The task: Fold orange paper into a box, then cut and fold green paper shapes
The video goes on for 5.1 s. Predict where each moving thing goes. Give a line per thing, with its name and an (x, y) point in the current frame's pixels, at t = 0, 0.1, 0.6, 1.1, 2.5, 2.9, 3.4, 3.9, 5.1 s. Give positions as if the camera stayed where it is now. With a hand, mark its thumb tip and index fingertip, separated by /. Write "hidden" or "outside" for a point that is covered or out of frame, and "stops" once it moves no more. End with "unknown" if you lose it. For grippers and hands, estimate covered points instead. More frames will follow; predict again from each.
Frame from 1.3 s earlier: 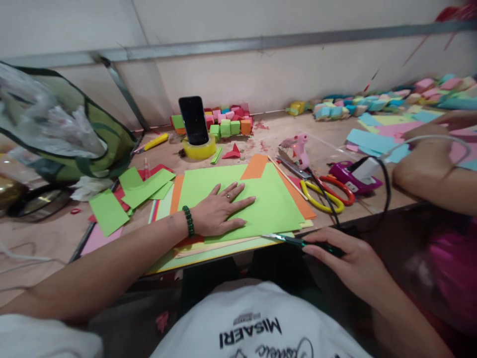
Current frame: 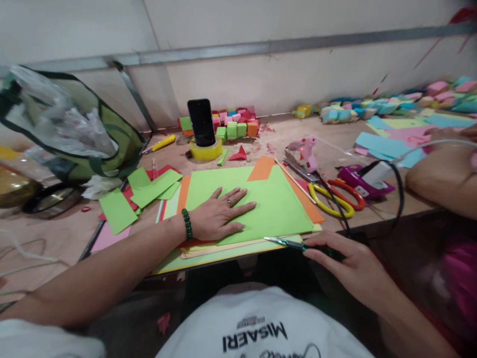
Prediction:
green craft knife: (298, 247) (295, 248) (291, 248) (287, 251) (266, 251) (261, 252) (257, 254) (279, 220) (305, 189)
large green paper sheet: hidden hidden hidden hidden hidden hidden hidden (261, 213) (255, 200)
right hand: (304, 251)/(303, 249) (303, 250)/(301, 249) (299, 252)/(298, 250) (294, 254)/(292, 253) (276, 255)/(273, 255) (268, 256)/(265, 257) (264, 255)/(262, 259) (297, 231)/(290, 227) (281, 219)/(272, 203)

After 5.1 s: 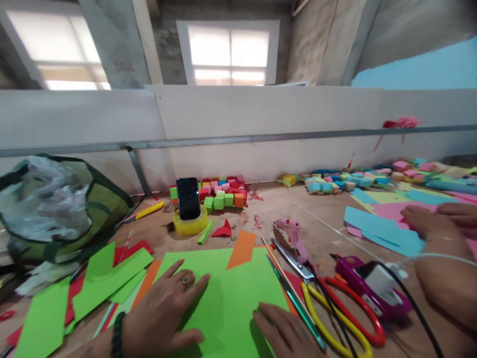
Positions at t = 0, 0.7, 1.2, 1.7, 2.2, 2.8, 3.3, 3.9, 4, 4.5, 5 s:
large green paper sheet: (231, 308) (230, 347) (232, 354) (212, 352) outside outside (243, 336) (230, 330) (229, 330) outside outside
green paper offcut: hidden hidden (223, 319) (180, 264) (149, 283) (128, 286) stops
left hand: (203, 343)/(210, 278) outside/(228, 322) outside (127, 290)/(145, 281) (132, 336)/(135, 317) outside (208, 345)/outside (205, 353)/outside (205, 355)/outside (206, 340)/(209, 316) (206, 339)/(201, 335)
right hand: (267, 347)/(253, 316) (252, 357)/(261, 298) (263, 350)/(263, 297) outside/(255, 315) outside outside/(262, 339) (255, 319)/(265, 295) (244, 321)/(263, 316) (244, 316)/(263, 323) (239, 351)/outside (232, 354)/outside

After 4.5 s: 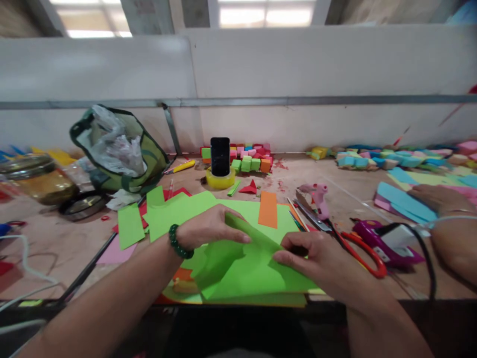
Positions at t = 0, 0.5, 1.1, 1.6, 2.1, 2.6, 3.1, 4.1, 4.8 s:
large green paper sheet: (250, 266) (245, 269) (242, 267) (229, 284) (247, 260) (251, 269) (251, 270) (252, 270) (247, 264)
left hand: (253, 242)/(250, 234) (250, 244)/(244, 244) (246, 239)/(242, 241) (239, 249)/(237, 248) (245, 229)/(237, 231) (246, 238)/(241, 238) (246, 242)/(241, 240) (246, 243)/(239, 241) (243, 233)/(238, 232)
right hand: (274, 253)/(288, 265) (268, 255)/(285, 267) (265, 248)/(280, 260) (251, 252)/(258, 257) (284, 219)/(281, 204) (284, 227)/(292, 204) (296, 217)/(301, 200) (305, 215)/(320, 197) (308, 218)/(326, 198)

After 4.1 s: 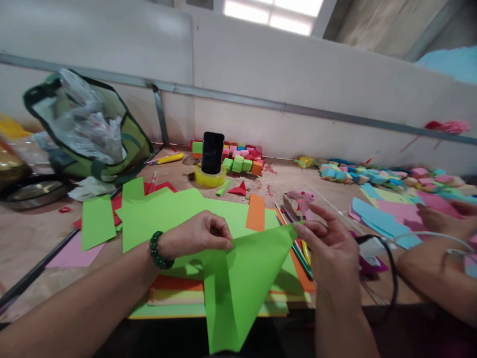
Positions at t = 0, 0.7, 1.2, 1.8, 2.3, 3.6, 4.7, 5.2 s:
large green paper sheet: (238, 278) (234, 272) (233, 269) (229, 272) (233, 267) (225, 269) (216, 236) (217, 242)
left hand: (234, 249)/(227, 246) (232, 238)/(227, 236) (232, 237)/(222, 232) (231, 240)/(221, 236) (228, 237)/(225, 231) (224, 235)/(218, 233) (217, 221)/(217, 219) (245, 236)/(251, 240)
right hand: (297, 223)/(311, 206) (300, 227)/(318, 208) (307, 231)/(329, 210) (293, 230)/(295, 210) (276, 236)/(289, 210) (281, 229)/(291, 209) (267, 247)/(264, 232) (268, 248)/(264, 227)

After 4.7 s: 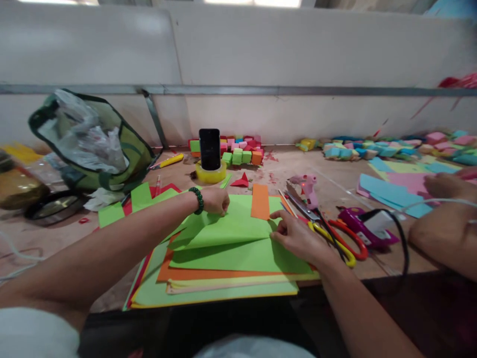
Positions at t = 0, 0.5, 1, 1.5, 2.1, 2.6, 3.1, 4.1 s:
left hand: (222, 214)/(223, 212) (250, 225)/(257, 228) (262, 260)/(259, 258) (197, 285)/(209, 267) (179, 284)/(191, 276) (215, 275)/(232, 252) (188, 284)/(204, 266) (195, 255)/(194, 248)
right hand: (274, 233)/(269, 219) (274, 234)/(269, 215) (274, 234)/(269, 214) (272, 232)/(270, 213) (273, 232)/(273, 216) (255, 255)/(232, 255) (259, 233)/(268, 226) (268, 249)/(286, 251)

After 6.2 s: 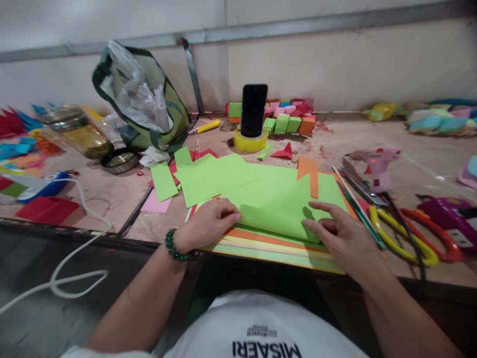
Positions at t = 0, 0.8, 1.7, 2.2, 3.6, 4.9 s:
large green paper sheet: (279, 213) (281, 231) (347, 226) (278, 224) (277, 205) (275, 222)
left hand: (241, 215)/(236, 225) (262, 227)/(262, 203) (266, 227)/(311, 220) (275, 282)/(274, 232) (250, 229)/(259, 235) (236, 207)/(211, 174)
right hand: (305, 219)/(308, 205) (309, 215)/(297, 215) (419, 285)/(408, 283) (299, 261)/(290, 250) (325, 229)/(307, 197) (298, 223)/(309, 225)

